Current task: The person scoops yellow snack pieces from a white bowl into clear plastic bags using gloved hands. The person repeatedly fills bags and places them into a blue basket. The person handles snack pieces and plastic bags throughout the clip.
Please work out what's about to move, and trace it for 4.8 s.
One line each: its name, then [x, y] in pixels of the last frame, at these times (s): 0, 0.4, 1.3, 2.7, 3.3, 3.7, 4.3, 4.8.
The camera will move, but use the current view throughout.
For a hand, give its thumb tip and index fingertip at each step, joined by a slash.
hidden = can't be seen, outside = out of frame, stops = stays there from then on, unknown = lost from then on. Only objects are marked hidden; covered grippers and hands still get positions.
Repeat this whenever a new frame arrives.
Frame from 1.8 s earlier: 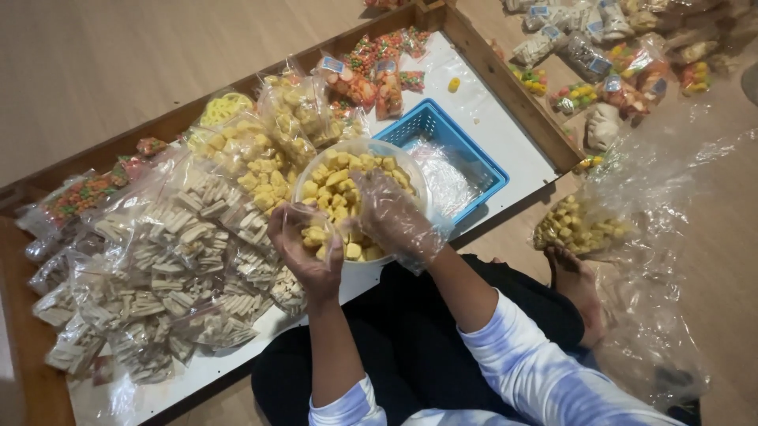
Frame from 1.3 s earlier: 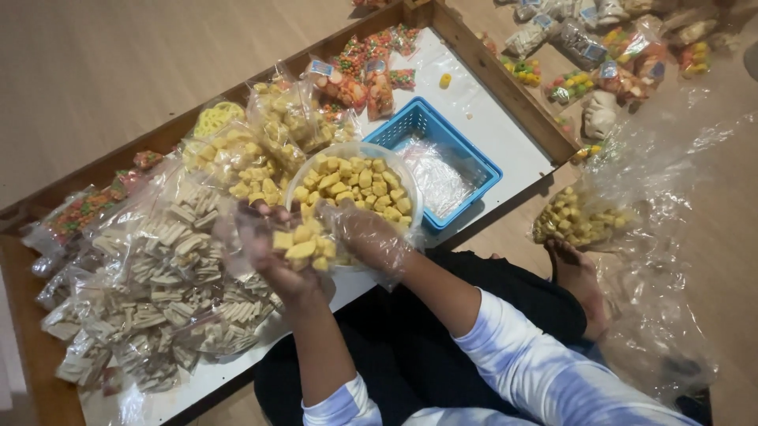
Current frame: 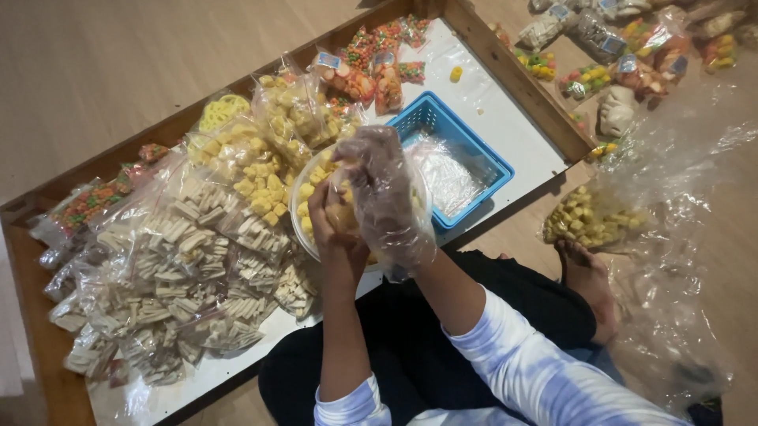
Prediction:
clear plastic bag for yellow snacks: [341, 208] [335, 209] [341, 203] [350, 220] [311, 242] [317, 237] [330, 228] [323, 226]
left hand: [381, 222]/[333, 185] [373, 221]/[322, 187] [375, 232]/[309, 194] [389, 237]/[325, 197] [325, 233]/[278, 217] [343, 239]/[285, 219] [367, 236]/[305, 212] [369, 229]/[308, 201]
right hand: [347, 172]/[333, 162] [354, 180]/[332, 162] [362, 189]/[368, 197] [374, 201]/[379, 197] [356, 225]/[364, 207] [338, 226]/[353, 214] [391, 156]/[386, 146] [322, 222]/[308, 190]

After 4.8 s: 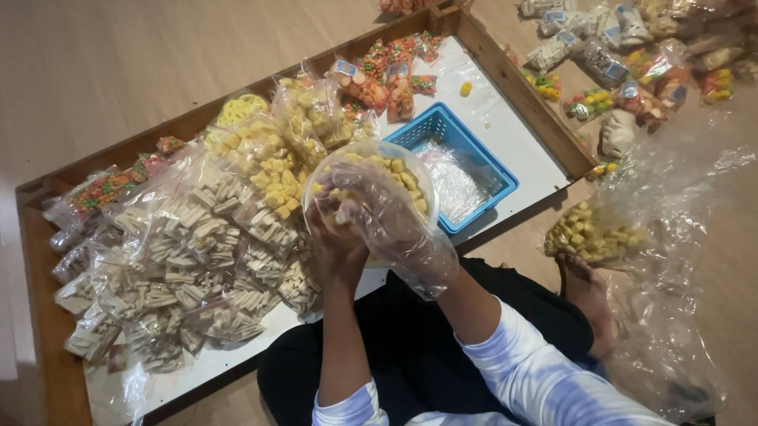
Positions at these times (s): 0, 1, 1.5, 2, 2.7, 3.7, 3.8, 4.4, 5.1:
clear plastic bag for yellow snacks: [336, 219] [355, 213] [341, 221] [341, 220] [345, 217] [325, 233] [332, 231] [318, 215] [329, 222]
left hand: [380, 225]/[323, 194] [384, 230]/[325, 192] [372, 235]/[316, 204] [369, 226]/[321, 198] [377, 227]/[329, 197] [293, 213]/[301, 192] [309, 210]/[294, 192] [303, 188]/[291, 171] [323, 191]/[303, 177]
right hand: [342, 207]/[329, 178] [376, 215]/[392, 214] [376, 222]/[382, 213] [385, 178]/[380, 175] [374, 170]/[374, 148] [396, 172]/[399, 168] [397, 167]/[399, 166] [398, 182]/[399, 176] [393, 168]/[400, 143]

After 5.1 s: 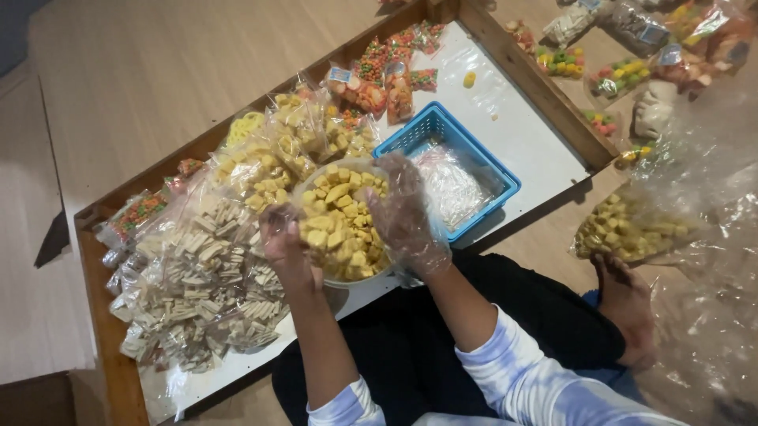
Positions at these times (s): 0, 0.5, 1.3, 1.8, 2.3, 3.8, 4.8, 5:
clear plastic bag for yellow snacks: [320, 235] [321, 228] [346, 242] [342, 240] [244, 158] [257, 156] stops
left hand: [295, 216]/[278, 203] [335, 256]/[296, 233] [330, 230]/[326, 233] [328, 230]/[328, 229] [260, 186]/[231, 173] [426, 166]/[423, 152] [416, 181]/[414, 171] [449, 175]/[427, 156]
right hand: [367, 185]/[372, 159] [340, 245]/[333, 212] [356, 213]/[350, 216] [346, 212]/[347, 201] [370, 173]/[372, 157] [501, 131]/[502, 124] [461, 156]/[455, 152] [547, 124]/[543, 119]

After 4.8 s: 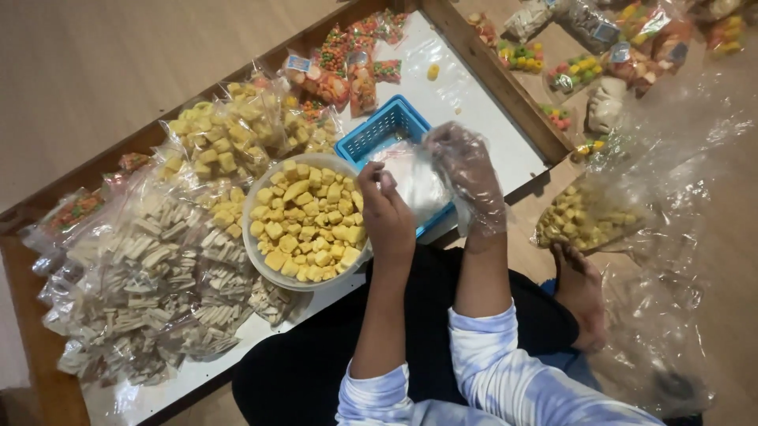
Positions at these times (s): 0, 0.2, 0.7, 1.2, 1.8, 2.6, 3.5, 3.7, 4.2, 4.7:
clear plastic bag for yellow snacks: hidden hidden [408, 162] [341, 211] [352, 227] [314, 232] [290, 263] [280, 268] [298, 256] [311, 252]
left hand: [384, 177]/[381, 166] [417, 169]/[394, 150] [419, 159]/[404, 137] [336, 246]/[333, 233] [364, 283]/[330, 258] [324, 268]/[318, 267] [323, 286]/[318, 285] [248, 292]/[223, 268] [255, 272]/[247, 272] [339, 267]/[300, 223]
right hand: [429, 150]/[423, 146] [513, 117]/[509, 113] [521, 105]/[515, 105] [408, 144]/[405, 151] [342, 177]/[344, 172] [334, 215]/[319, 219] [293, 230]/[273, 237] [298, 223]/[287, 225] [323, 214]/[312, 210] [316, 234]/[304, 220]

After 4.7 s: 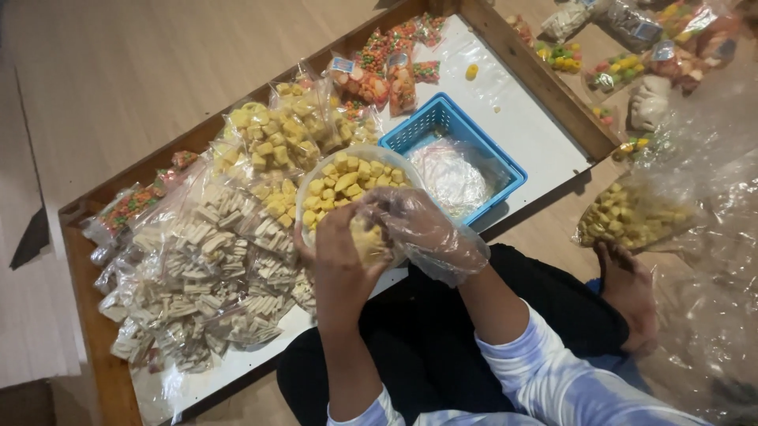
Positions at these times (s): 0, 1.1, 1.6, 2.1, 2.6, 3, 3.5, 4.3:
clear plastic bag for yellow snacks: [365, 237] [326, 244] [333, 243] [330, 239] [330, 240] [328, 236] [289, 291] [330, 246]
left hand: [388, 254]/[356, 207] [344, 238]/[316, 224] [364, 257]/[318, 221] [358, 243]/[314, 218] [357, 247]/[308, 220] [353, 235]/[307, 220] [280, 315]/[241, 268] [355, 237]/[312, 231]
right hand: [372, 218]/[358, 206] [359, 196]/[360, 187] [330, 209]/[329, 205] [337, 227]/[333, 228] [337, 210]/[331, 209] [353, 201]/[350, 185] [342, 212]/[337, 192] [340, 220]/[342, 186]

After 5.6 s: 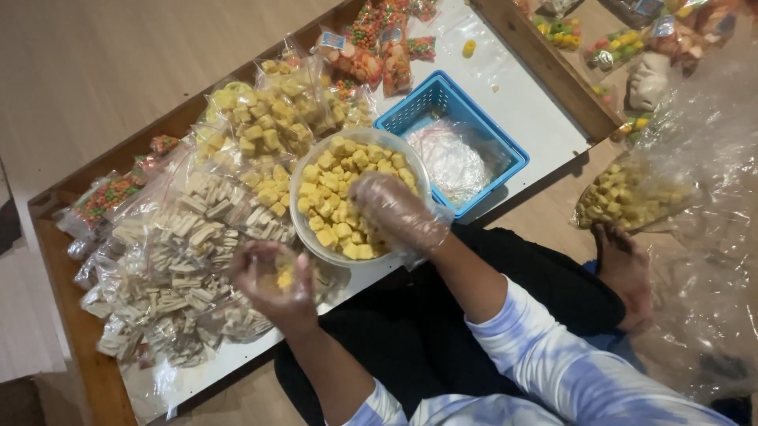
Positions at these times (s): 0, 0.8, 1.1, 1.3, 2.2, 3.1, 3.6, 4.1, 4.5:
clear plastic bag for yellow snacks: [284, 277] [300, 275] [296, 277] [298, 273] [341, 219] [334, 211] [331, 215] [333, 221] [333, 223]
left hand: [308, 257]/[256, 247] [295, 274]/[275, 264] [277, 282]/[240, 244] [283, 274]/[249, 239] [360, 219]/[331, 198] [348, 229]/[311, 197] [356, 216]/[311, 199] [363, 220]/[313, 201] [355, 222]/[313, 203]
right hand: [352, 200]/[345, 203] [340, 222]/[334, 191] [330, 233]/[323, 212] [326, 233]/[316, 223] [353, 173]/[353, 154] [327, 191]/[332, 172] [344, 209]/[353, 223] [346, 213]/[341, 211] [352, 190]/[337, 200]

